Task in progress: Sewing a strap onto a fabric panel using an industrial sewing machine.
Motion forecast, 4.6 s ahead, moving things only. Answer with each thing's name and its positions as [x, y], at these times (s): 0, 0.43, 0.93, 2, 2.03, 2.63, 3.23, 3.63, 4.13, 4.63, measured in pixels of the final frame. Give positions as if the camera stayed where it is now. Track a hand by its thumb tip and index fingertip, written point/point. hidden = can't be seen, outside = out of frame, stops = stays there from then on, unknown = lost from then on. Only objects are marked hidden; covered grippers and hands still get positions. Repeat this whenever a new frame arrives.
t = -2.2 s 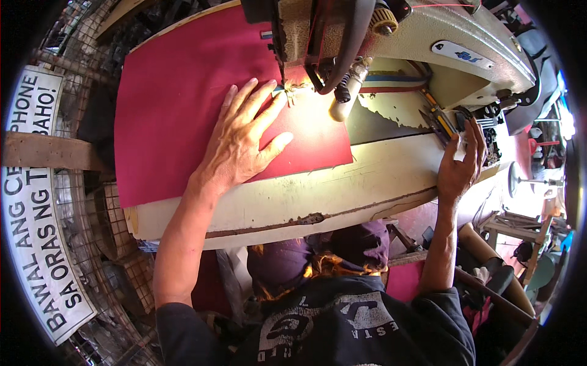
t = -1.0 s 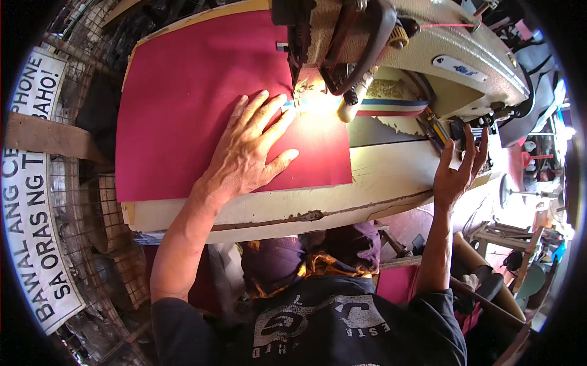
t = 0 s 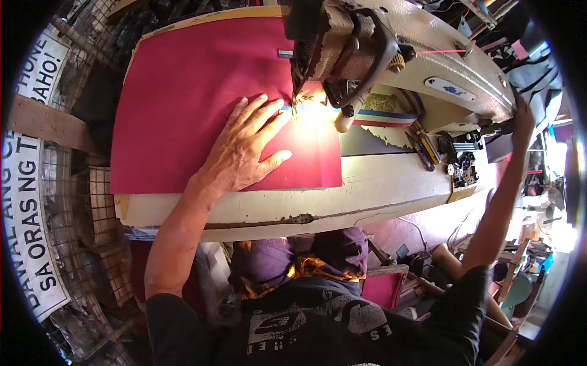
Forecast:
magenta fabric panel with striped strap: [218, 110] [219, 110] [185, 138] [178, 172] [179, 172] [181, 178] [178, 178] [179, 174] [177, 171] [172, 171]
thread snips: [420, 151] [420, 151] [420, 151] [416, 144] [416, 144] [378, 162] [238, 140] [230, 140] [221, 123] [196, 120]
black sewing machine handwheel: [514, 108] [513, 114] [512, 123] stops
left hand: [284, 152]/[288, 111] [285, 142]/[284, 105] [236, 125]/[214, 102] [198, 116]/[198, 111] [197, 117]/[198, 113] [225, 138]/[228, 130] [217, 102]/[219, 108] [176, 92]/[185, 87] [158, 131]/[165, 115] [161, 124]/[164, 119]
right hand: [513, 110]/[516, 98] [521, 109]/[518, 106] [503, 85]/[499, 71] [429, 162]/[430, 149] [423, 165]/[423, 152] [389, 170]/[386, 161] [232, 149]/[242, 134] [236, 151]/[238, 136] [223, 136]/[226, 118] [204, 130]/[198, 116]

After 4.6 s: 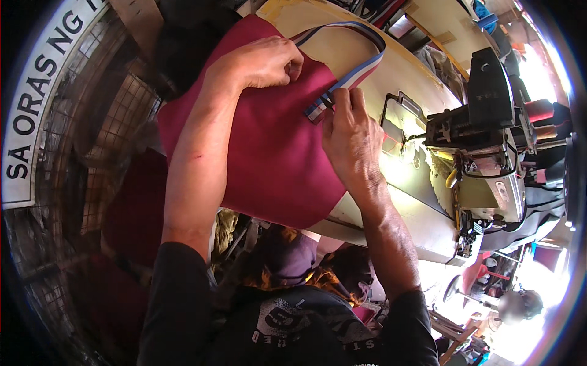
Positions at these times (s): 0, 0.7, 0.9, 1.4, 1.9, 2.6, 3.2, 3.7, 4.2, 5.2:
magenta fabric panel with striped strap: [261, 130] [260, 132] [272, 135] [272, 130] [271, 123] [261, 102] [230, 72] [255, 77] [280, 81] [178, 56]
thread snips: [330, 102] [343, 104] [401, 183] [405, 198] [322, 117] [315, 101] [293, 106] [285, 80] [291, 74] [401, 177]
left hand: [283, 79]/[287, 76] [286, 66]/[285, 61] [347, 90]/[337, 81] [342, 135]/[338, 132] [302, 72]/[282, 64] [262, 52]/[254, 46] [215, 59]/[202, 13] [267, 85]/outside [301, 105]/outside unknown
right hand: [331, 116]/[334, 100] [336, 110]/[340, 98] [391, 183]/[402, 171] [395, 193]/[408, 182] [324, 130]/[336, 122] [317, 113]/[332, 109] [289, 113]/[306, 109] [285, 84]/[306, 87] [296, 77]/[318, 81] [396, 181]/[407, 175]

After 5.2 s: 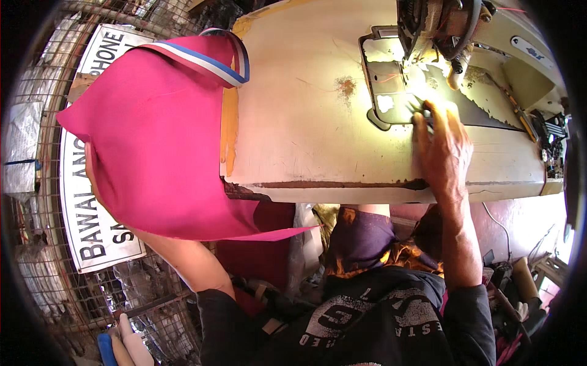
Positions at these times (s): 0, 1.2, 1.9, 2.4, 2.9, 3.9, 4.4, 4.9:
magenta fabric panel with striped strap: [160, 142] [162, 139] [165, 137] [168, 135] [168, 134] [171, 133] stops
left hand: [122, 154]/[98, 139] [124, 148]/[114, 129] [122, 148]/[119, 127] [117, 145]/[132, 121] [115, 142]/[138, 118] [118, 140]/[136, 112] [125, 142]/[128, 109] [121, 137]/[138, 111]
right hand: [419, 117]/[427, 104] [430, 121]/[435, 105] stops

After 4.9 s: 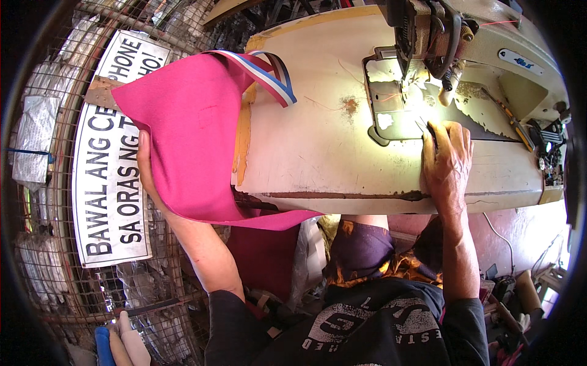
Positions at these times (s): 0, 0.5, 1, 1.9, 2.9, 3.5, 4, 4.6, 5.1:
magenta fabric panel with striped strap: [193, 139] [188, 149] [69, 274] [329, 181] [356, 186] [348, 194] [346, 198] stops
thread snips: [427, 129] [443, 147] [443, 147] [443, 147] hidden hidden hidden hidden hidden
left hand: [144, 141]/[159, 119] [131, 147]/[155, 117] [58, 309]/[44, 243] [313, 93]/[300, 92] [351, 103]/[343, 98] [363, 133]/[383, 122] [351, 128]/[365, 116] [362, 130]/[370, 116] [364, 121]/[367, 116]
right hand: [430, 138]/[434, 122] [378, 159]/[371, 145] unknown

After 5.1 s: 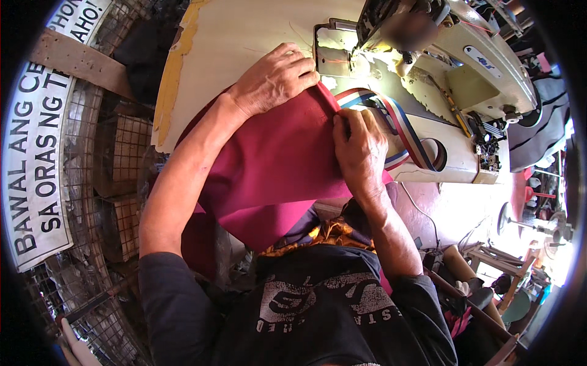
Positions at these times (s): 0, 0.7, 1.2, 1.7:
left hand: [305, 82]/[310, 77] [309, 73]/[311, 72] [301, 87]/[311, 75] [296, 90]/[307, 77]
right hand: [338, 117]/[342, 115] [343, 114]/[347, 111] [337, 133]/[339, 113] [333, 139]/[335, 115]

